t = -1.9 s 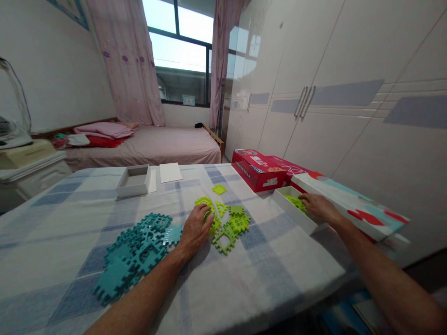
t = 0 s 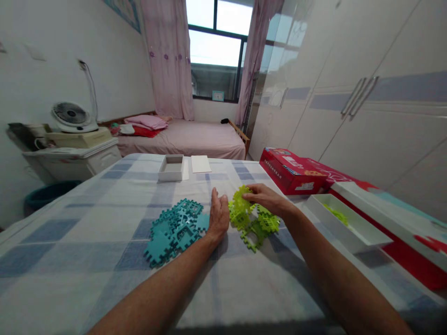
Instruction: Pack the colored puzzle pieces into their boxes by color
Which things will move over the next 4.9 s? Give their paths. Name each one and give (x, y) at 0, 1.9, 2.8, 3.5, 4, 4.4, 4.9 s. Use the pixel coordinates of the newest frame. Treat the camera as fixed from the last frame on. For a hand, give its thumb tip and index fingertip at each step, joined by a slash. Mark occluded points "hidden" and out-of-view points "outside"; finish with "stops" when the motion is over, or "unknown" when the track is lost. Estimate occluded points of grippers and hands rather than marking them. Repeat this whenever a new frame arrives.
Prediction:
bunch of lime green puzzle pieces: (240, 204) (350, 214) (351, 224) stops
bunch of green puzzle pieces: (267, 221) (267, 221) (267, 221) (269, 223) (267, 221) (258, 239) (257, 243)
left hand: (224, 196)/(215, 189) (227, 193)/(227, 192) (229, 196)/(231, 194) (229, 196)/(232, 195) (229, 196)/(234, 197) (230, 196)/(234, 198) (231, 197)/(236, 201)
right hand: (240, 198)/(238, 200) (348, 209)/(345, 201) (275, 220)/(271, 208) (265, 225)/(266, 212) (266, 224)/(266, 211) (259, 235)/(256, 222) (256, 242)/(255, 231)

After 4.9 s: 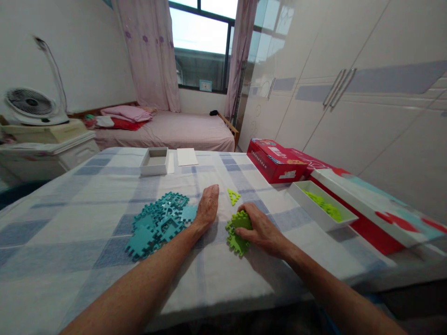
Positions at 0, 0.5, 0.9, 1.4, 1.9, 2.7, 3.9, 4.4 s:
bunch of green puzzle pieces: (240, 229) (290, 208) (317, 197) (310, 190) (315, 197) hidden hidden (316, 201)

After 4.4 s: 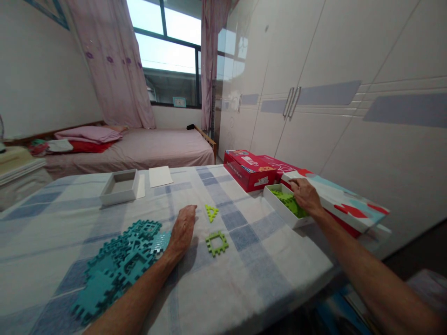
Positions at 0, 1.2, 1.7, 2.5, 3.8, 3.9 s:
lime triangle puzzle piece: (211, 214) (211, 209) (208, 222) (211, 238) hidden hidden
right hand: (290, 184)/(286, 182) (213, 213)/(211, 206) (215, 226)/(208, 217) (218, 255)/(211, 235) (284, 190)/(278, 188) (285, 191)/(280, 188)

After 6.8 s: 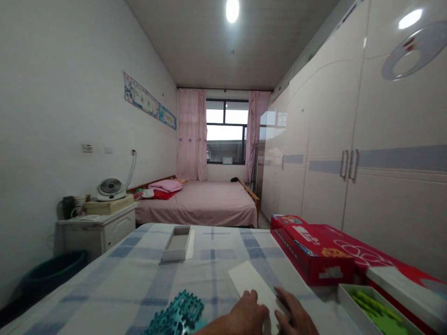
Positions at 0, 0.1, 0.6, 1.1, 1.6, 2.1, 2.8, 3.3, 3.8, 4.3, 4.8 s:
long white box lid: (255, 288) (256, 291) (372, 290) (401, 332) (400, 333) outside outside stops
small white open box: (177, 244) (177, 244) (177, 244) (177, 244) (177, 244) (177, 244) (177, 244) (244, 288) (295, 327) stops
bunch of teal puzzle pieces: (180, 315) (180, 315) (180, 315) (180, 315) (180, 315) (180, 315) (180, 315) (180, 315) (180, 315) (192, 333) (214, 315)
left hand: outside/(268, 323) outside/(269, 321) outside/(257, 324) outside/(255, 326) outside/(253, 326) outside/(254, 326) (173, 259)/(177, 247) (239, 312)/(242, 312) (210, 334)/(212, 306) (197, 328)/(195, 299) (191, 267)/(191, 255)
right hand: (281, 312)/(273, 294) (282, 309)/(272, 288) (422, 324)/(399, 297) outside outside (361, 324)/(360, 307) (285, 315)/(280, 303) (296, 301)/(291, 284) (308, 297)/(303, 284) (288, 311)/(282, 293) (310, 306)/(301, 292)

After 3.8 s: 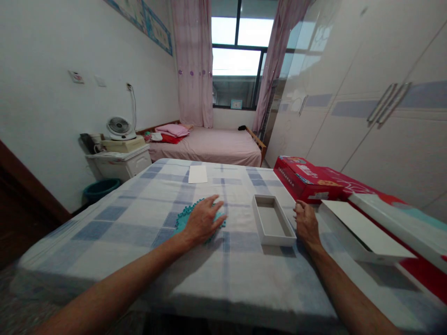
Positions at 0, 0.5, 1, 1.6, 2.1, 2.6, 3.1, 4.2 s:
small white box lid: (198, 174) (198, 174) (198, 173) (195, 185) stops
bunch of teal puzzle pieces: (192, 218) (212, 217) (226, 212) (226, 212) (233, 215) (229, 212) (229, 213) (243, 200)
left hand: (225, 216)/(225, 205) (215, 214)/(212, 202) (207, 186)/(206, 179) (210, 195)/(207, 195) (226, 205)/(231, 200) (226, 193)/(229, 191) (218, 187)/(225, 189) (214, 186)/(222, 189)
right hand: (298, 205)/(295, 200) (281, 210)/(278, 203) (297, 210)/(292, 204) (296, 210)/(290, 205) (234, 228)/(237, 204) (228, 222)/(231, 200) (227, 218)/(232, 193) (240, 201)/(249, 189)

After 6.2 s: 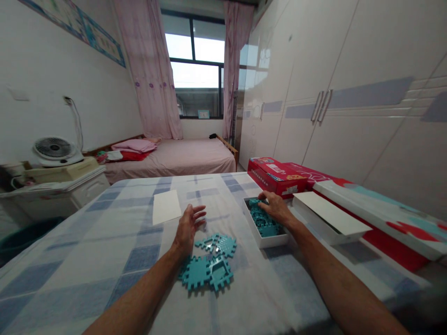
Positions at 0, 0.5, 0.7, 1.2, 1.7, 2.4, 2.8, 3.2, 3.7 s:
right hand: (260, 202)/(259, 200) (268, 204)/(267, 205) (271, 216)/(266, 210) (267, 196)/(267, 196) (264, 205)/(261, 204) (268, 209)/(262, 208) (262, 216)/(257, 216) (269, 218)/(271, 223) (277, 222)/(276, 224)

